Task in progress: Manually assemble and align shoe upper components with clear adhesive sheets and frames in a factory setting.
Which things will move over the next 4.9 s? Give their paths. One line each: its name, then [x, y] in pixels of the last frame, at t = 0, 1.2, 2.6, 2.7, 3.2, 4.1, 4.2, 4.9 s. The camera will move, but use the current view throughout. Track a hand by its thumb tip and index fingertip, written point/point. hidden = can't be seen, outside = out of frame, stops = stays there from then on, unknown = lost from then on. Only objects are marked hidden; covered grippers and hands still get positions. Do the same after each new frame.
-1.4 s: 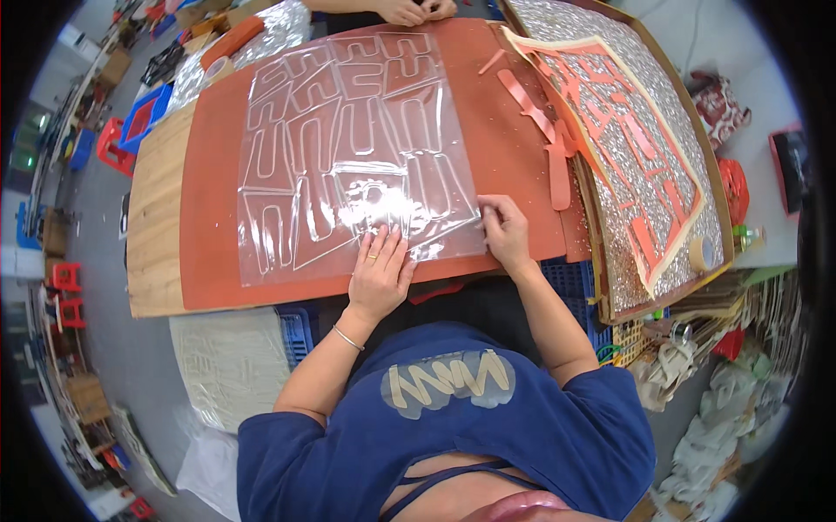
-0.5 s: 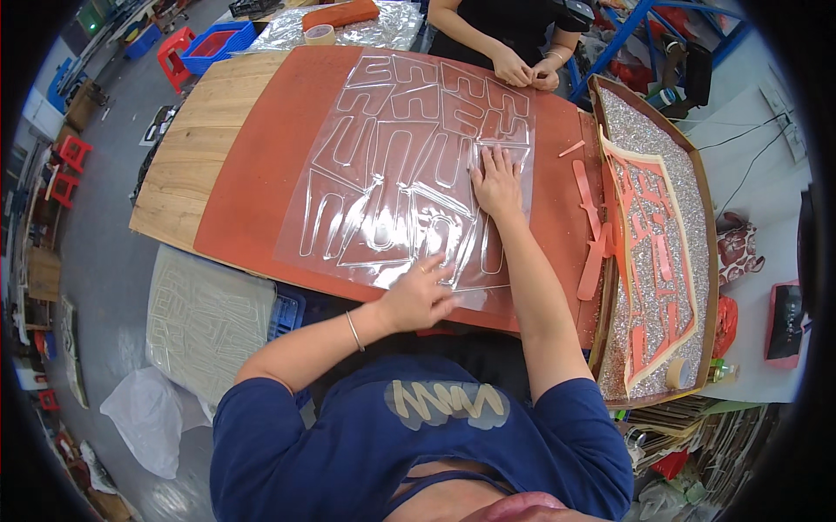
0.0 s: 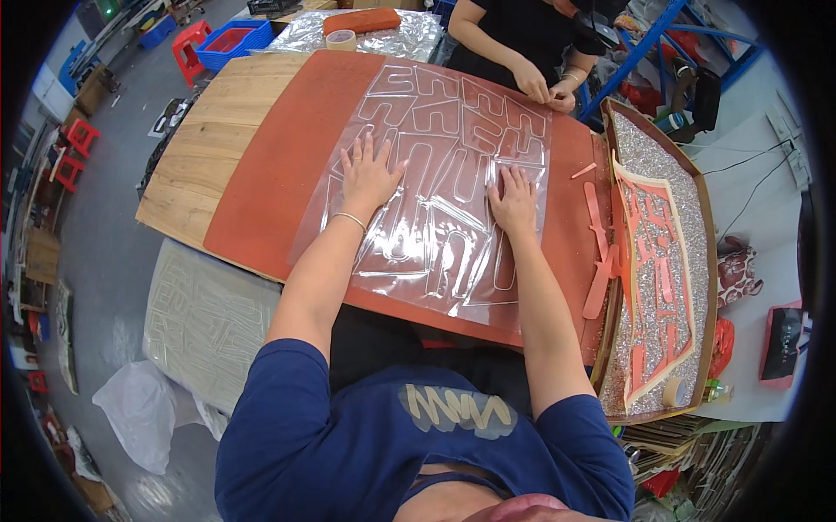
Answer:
left hand: [405, 164]/[386, 141] [377, 160]/[372, 152] [410, 170]/[387, 144] [409, 172]/[387, 146] [406, 172]/[386, 145] [436, 89]/[418, 70] [435, 91]/[419, 71] [422, 122]/[419, 112]
right hand: [492, 186]/[507, 167] [491, 186]/[501, 171] [470, 153]/[482, 128] [456, 135]/[466, 100] [488, 124]/[488, 110] [459, 176]/[453, 155] [459, 191]/[452, 167] [462, 190]/[457, 178]

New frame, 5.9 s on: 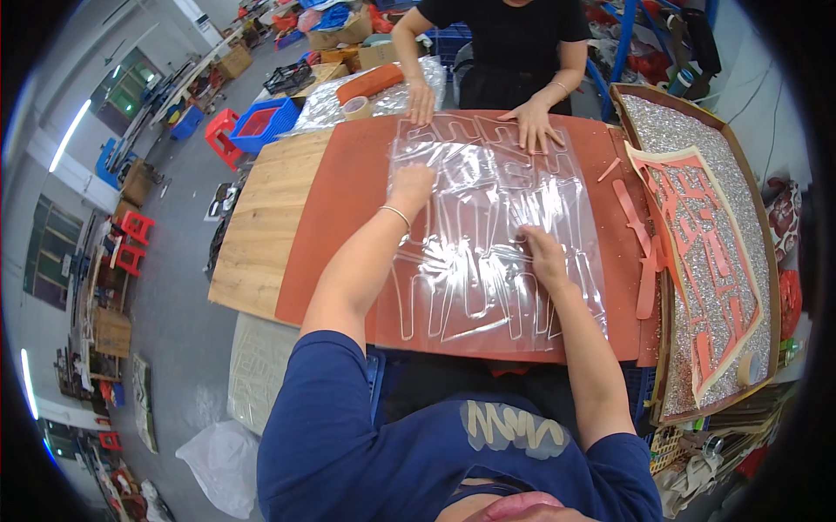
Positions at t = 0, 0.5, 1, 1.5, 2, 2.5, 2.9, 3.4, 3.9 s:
clear plastic film: [490, 238] [481, 282] [473, 365] [469, 362] [461, 334] [383, 357] [354, 360] [303, 415] [238, 475]
left hand: [423, 177]/[421, 179] [377, 300]/[377, 290] [356, 410]/[356, 396] [475, 439]/[487, 409] [403, 426]/[406, 417] [280, 494]/[274, 474] [209, 452]/[209, 435] [201, 481]/[201, 474] [159, 488]/[155, 487]
right hand: [530, 238]/[523, 231] [554, 362]/[545, 354] [557, 469]/[548, 463] [512, 461]/[495, 459] [572, 285]/[567, 268] [590, 315]/[578, 291] [522, 421]/[509, 398] [347, 521]/[348, 513] [290, 460]/[298, 460]

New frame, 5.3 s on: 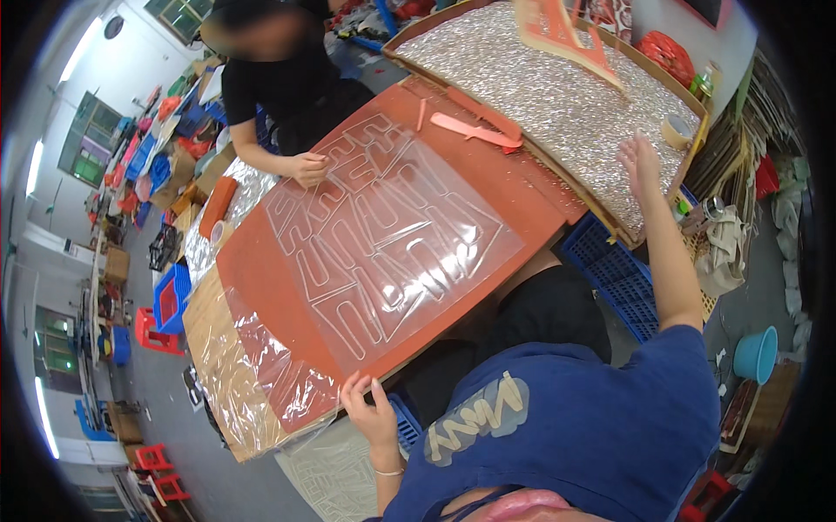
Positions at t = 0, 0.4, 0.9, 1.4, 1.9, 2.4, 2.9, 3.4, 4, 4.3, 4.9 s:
orange cut-out stencil frame with taped border: [568, 33] [568, 33] [393, 66] [396, 166] [357, 240] [358, 249] [358, 253] [365, 240] stops
left hand: [374, 383]/[366, 382] [433, 249]/[421, 237] [414, 249]/[426, 245] [290, 287]/[308, 258] [327, 358]/[320, 345] [339, 357]/[335, 350] [326, 346]/[333, 338] [330, 348]/[337, 340] [319, 359]/[319, 348] [332, 357]/[336, 352] [339, 360]/[344, 360]
right hand: [633, 131]/[643, 129] [564, 78]/[547, 102] [490, 76]/[489, 80] [500, 151]/[491, 159] [472, 193]/[466, 192] [484, 195]/[480, 195] [498, 207]/[491, 204] [506, 206]/[501, 203] [502, 200]/[493, 195] [499, 212]/[494, 208] [520, 222]/[512, 205]

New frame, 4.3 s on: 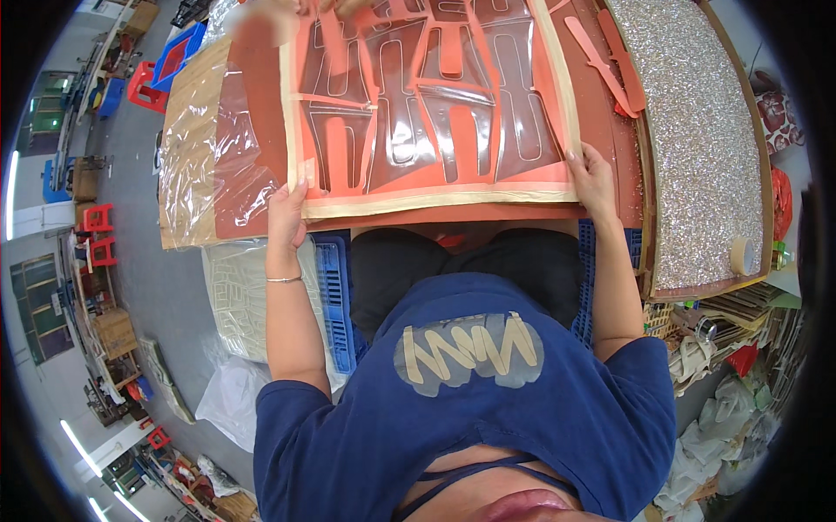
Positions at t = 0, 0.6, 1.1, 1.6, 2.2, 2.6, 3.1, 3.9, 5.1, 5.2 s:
orange cut-out stencil frame with taped border: [421, 81] [427, 88] [430, 95] [428, 94] [429, 96] [426, 97] [424, 99] [424, 97] [432, 91] [433, 91]
left hand: [302, 179]/[310, 175] [308, 185]/[314, 188] [311, 189]/[314, 194] [307, 190]/[312, 194] [306, 190]/[310, 194] [312, 188]/[314, 196] [311, 195]/[314, 209] [315, 196]/[303, 215] [463, 227]/[449, 186] [490, 224]/[479, 180]
right hand: [569, 153]/[565, 143] [580, 180]/[585, 157] [581, 186]/[577, 173] [579, 185]/[574, 172] [578, 185]/[574, 172] [581, 184]/[575, 170] [582, 183]/[578, 170] [579, 182]/[574, 169] [572, 132]/[576, 123] [571, 129]/[574, 124]

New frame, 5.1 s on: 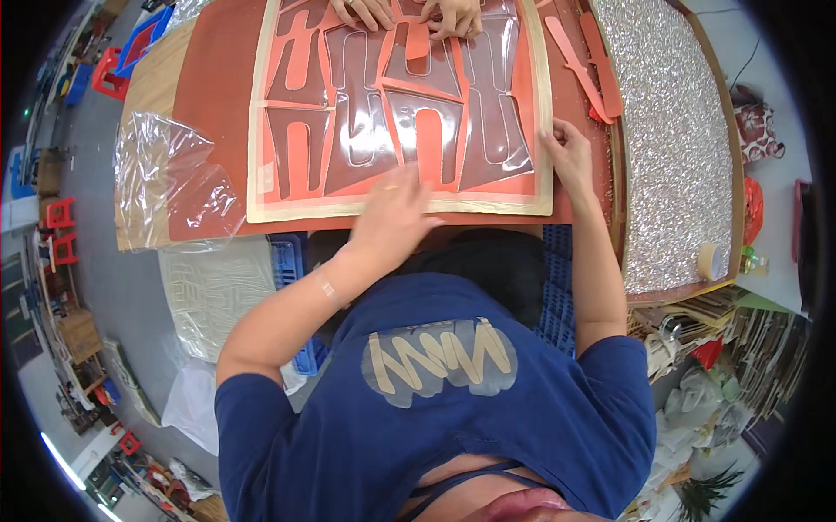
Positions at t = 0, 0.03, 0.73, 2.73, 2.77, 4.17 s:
long orange insert strip: [577, 69] [577, 69] [577, 69] hidden hidden [579, 39]
left hand: [422, 230]/[409, 187] [451, 227]/[441, 181] [500, 241]/[494, 177] [460, 246]/[458, 208] [459, 246]/[459, 210] [468, 197]/[431, 133]
right hand: [541, 134]/[545, 124] [540, 130]/[543, 125] [549, 144]/[547, 136] [433, 152]/[430, 144] [426, 149]/[422, 141] [576, 40]/[588, 37]

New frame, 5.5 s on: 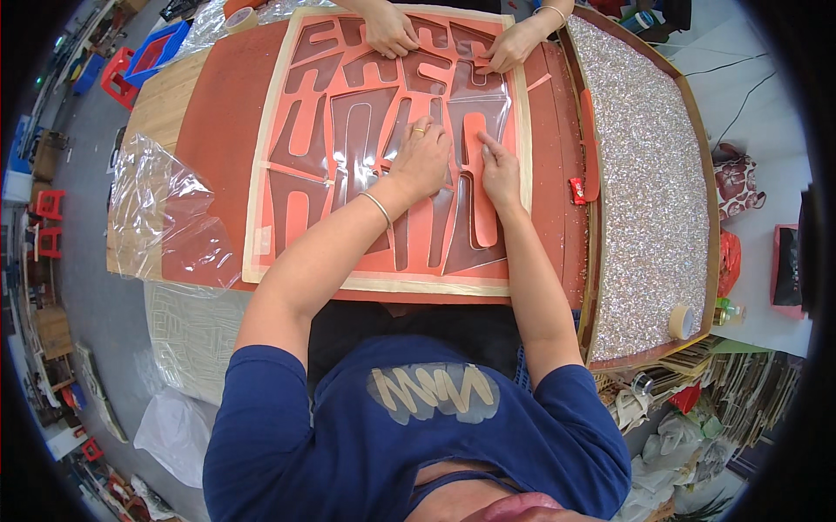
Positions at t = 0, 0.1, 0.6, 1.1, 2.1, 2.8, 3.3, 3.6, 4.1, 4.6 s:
long orange insert strip: [478, 176] [478, 175] [479, 175] [482, 175] [422, 142] stops
long orange insert strip: [590, 144] [590, 144] [590, 144] [590, 144] [590, 144] [453, 187] [319, 207] [318, 177] stops
left hand: [444, 158]/[445, 145] [446, 154]/[447, 141] [460, 138]/[463, 126] [467, 142]/[470, 117] [497, 263]/[491, 206] [483, 239]/[472, 232] [367, 237]/[366, 256] [358, 214]/[360, 234] stops
right hand: [486, 146]/[481, 132] [486, 145]/[481, 131] [485, 147]/[481, 135] [480, 176]/[484, 158] [534, 206]/[535, 199] [483, 186]/[483, 179] [389, 111]/[387, 112] [374, 101]/[378, 100] stops

